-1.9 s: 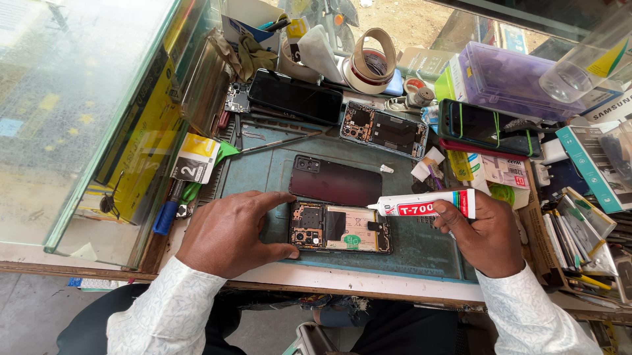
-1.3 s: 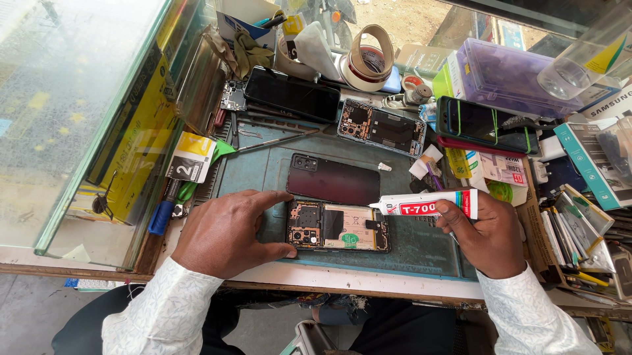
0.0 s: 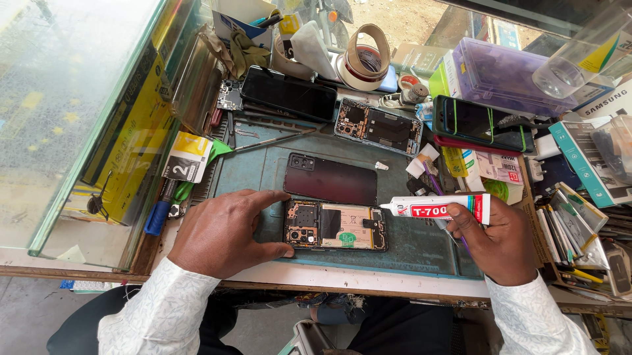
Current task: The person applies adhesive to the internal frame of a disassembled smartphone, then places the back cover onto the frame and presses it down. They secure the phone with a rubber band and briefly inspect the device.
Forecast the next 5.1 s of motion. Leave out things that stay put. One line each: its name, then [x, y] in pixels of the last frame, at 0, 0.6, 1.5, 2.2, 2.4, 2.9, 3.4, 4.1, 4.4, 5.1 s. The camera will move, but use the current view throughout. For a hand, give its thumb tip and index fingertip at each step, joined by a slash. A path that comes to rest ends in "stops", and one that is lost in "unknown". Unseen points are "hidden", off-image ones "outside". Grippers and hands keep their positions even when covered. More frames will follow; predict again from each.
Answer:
white T-7000 glue tube: [437, 208] [441, 219] [434, 250] [437, 241] [436, 245] [435, 259] [432, 263] [441, 270] [440, 264] [445, 265]
right hand: [454, 211]/[452, 209] [455, 222]/[455, 219] [440, 260]/[450, 243] [444, 250]/[456, 232] [440, 256]/[449, 235] [441, 271]/[448, 250] [443, 282]/[446, 254] [450, 282]/[457, 260] [447, 275]/[456, 255] [451, 276]/[459, 255]

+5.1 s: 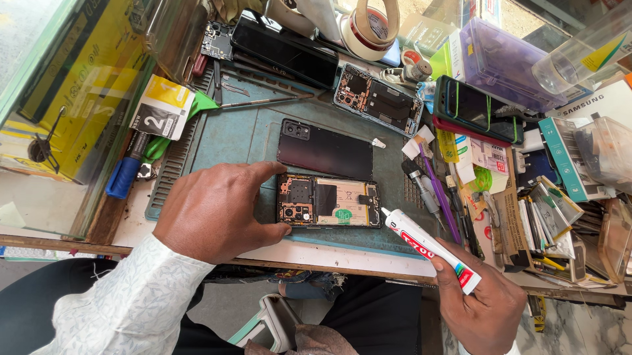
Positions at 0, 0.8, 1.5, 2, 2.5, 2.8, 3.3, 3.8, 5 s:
white T-7000 glue tube: [432, 248] [435, 260] [435, 267] [436, 270] [440, 264] [434, 249] [370, 242] [352, 235] [351, 236]
left hand: [286, 230]/[282, 165] [286, 230]/[282, 166] [284, 231]/[282, 165] [283, 230]/[280, 167] [287, 232]/[281, 165] [283, 234]/[280, 160] [258, 217]/[271, 163] [257, 220]/[270, 164] [265, 223]/[273, 165]
right hand: [437, 259]/[446, 240] [440, 270]/[449, 248] [441, 278]/[447, 256] [440, 280]/[449, 259] [448, 272]/[451, 254] [452, 257]/[438, 247] [388, 248]/[376, 236] [368, 240]/[358, 228] [365, 243]/[356, 228]

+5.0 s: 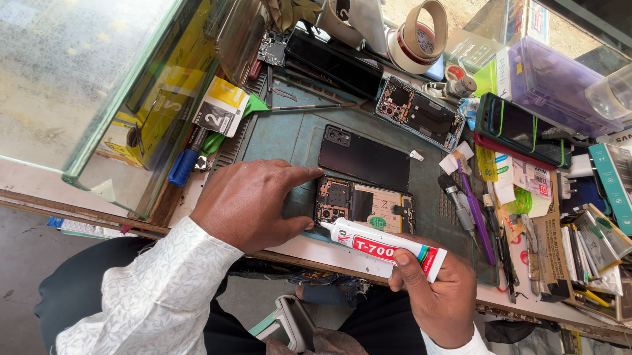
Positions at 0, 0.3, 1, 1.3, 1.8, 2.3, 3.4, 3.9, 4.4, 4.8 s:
white T-7000 glue tube: [386, 247] [389, 248] [396, 253] [400, 256] [407, 259] [413, 262] [420, 266] [425, 267] [430, 268] [431, 269]
right hand: [400, 254]/[391, 239] [402, 256]/[393, 242] [408, 260]/[400, 247] [413, 263]/[406, 250] [421, 266]/[413, 254] [426, 271]/[419, 258] [433, 273]/[427, 262] [437, 274]/[431, 263] [443, 276]/[437, 265] [444, 278]/[439, 267]

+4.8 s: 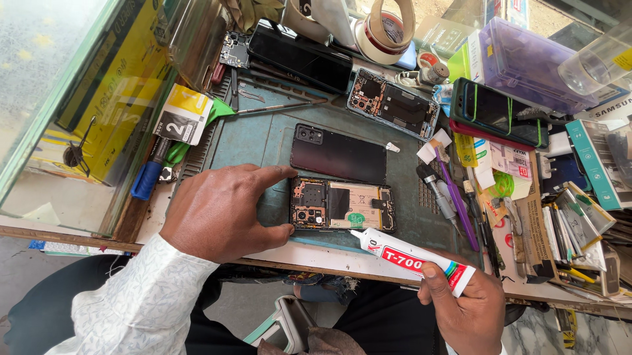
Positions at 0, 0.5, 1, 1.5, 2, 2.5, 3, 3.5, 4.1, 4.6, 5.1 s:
white T-7000 glue tube: [416, 258] [418, 261] [422, 261] [422, 260] [424, 259] [428, 259] [432, 260] [436, 260] [442, 262] [448, 263] [454, 264]
right hand: [429, 267]/[424, 256] [430, 269]/[427, 257] [436, 267]/[427, 261] [435, 266]/[427, 259] [437, 267]/[428, 262] [444, 266]/[434, 262] [446, 267]/[437, 263] [449, 267]/[440, 265] [458, 269]/[448, 266] [464, 270]/[454, 268] [469, 270]/[460, 269]

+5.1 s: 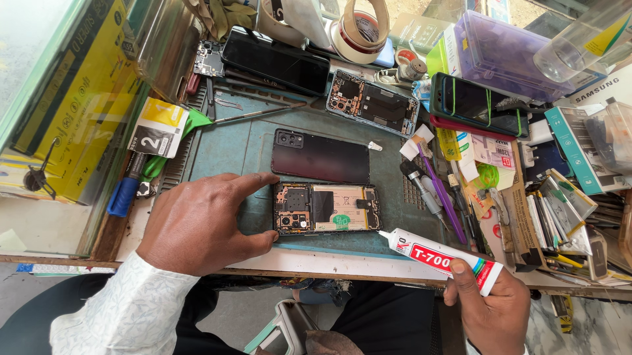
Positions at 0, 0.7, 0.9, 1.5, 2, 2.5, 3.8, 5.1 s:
white T-7000 glue tube: [444, 259] [450, 257] [452, 253] [334, 232] [269, 192] [291, 204] [288, 200] [287, 200]
small white glue cap: [374, 146] [374, 146] [374, 146] [374, 146] [372, 151] [380, 118] [338, 162] [338, 161]
left hand: [274, 238]/[273, 175] [277, 237]/[274, 174] [275, 236]/[275, 171] [339, 238]/[347, 225] [288, 206]/[289, 197] [300, 217]/[293, 183] [297, 215]/[298, 170] [297, 213]/[297, 172]
right hand: [459, 265]/[451, 263] [465, 263]/[456, 260] [469, 259]/[455, 261] [345, 275]/[333, 238] [379, 161]/[373, 142] [383, 127]/[384, 112] [351, 165]/[339, 155] [347, 164]/[339, 156]

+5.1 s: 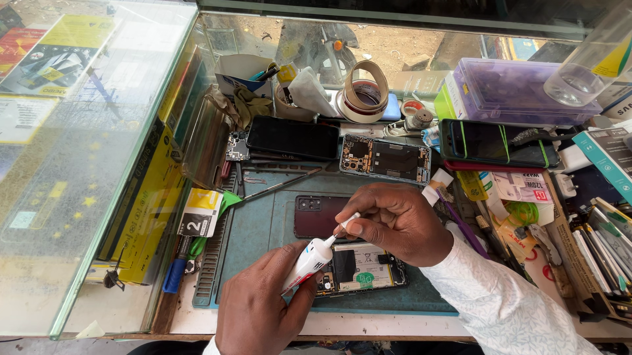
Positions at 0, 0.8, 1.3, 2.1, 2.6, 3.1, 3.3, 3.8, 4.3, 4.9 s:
white T-7000 glue tube: [303, 268] [303, 269] [310, 273] [312, 270] [454, 190] [481, 218] [472, 219] [465, 222] stops
left hand: [313, 280]/[309, 240] [313, 283]/[311, 239] [315, 288]/[313, 243] [312, 287]/[314, 243] [317, 278]/[297, 227] [305, 293]/[301, 267] [286, 313]/[281, 288] outside [134, 313]/[99, 306] [135, 291]/[98, 302]
right hand: [352, 228]/[343, 222] [354, 233]/[340, 220] [338, 254]/[343, 245] [334, 255]/[348, 247] [503, 173]/[497, 170] [507, 257]/[513, 242] [494, 267]/[499, 249] [458, 270]/[460, 259] [436, 266]/[439, 261] [437, 281]/[436, 271]

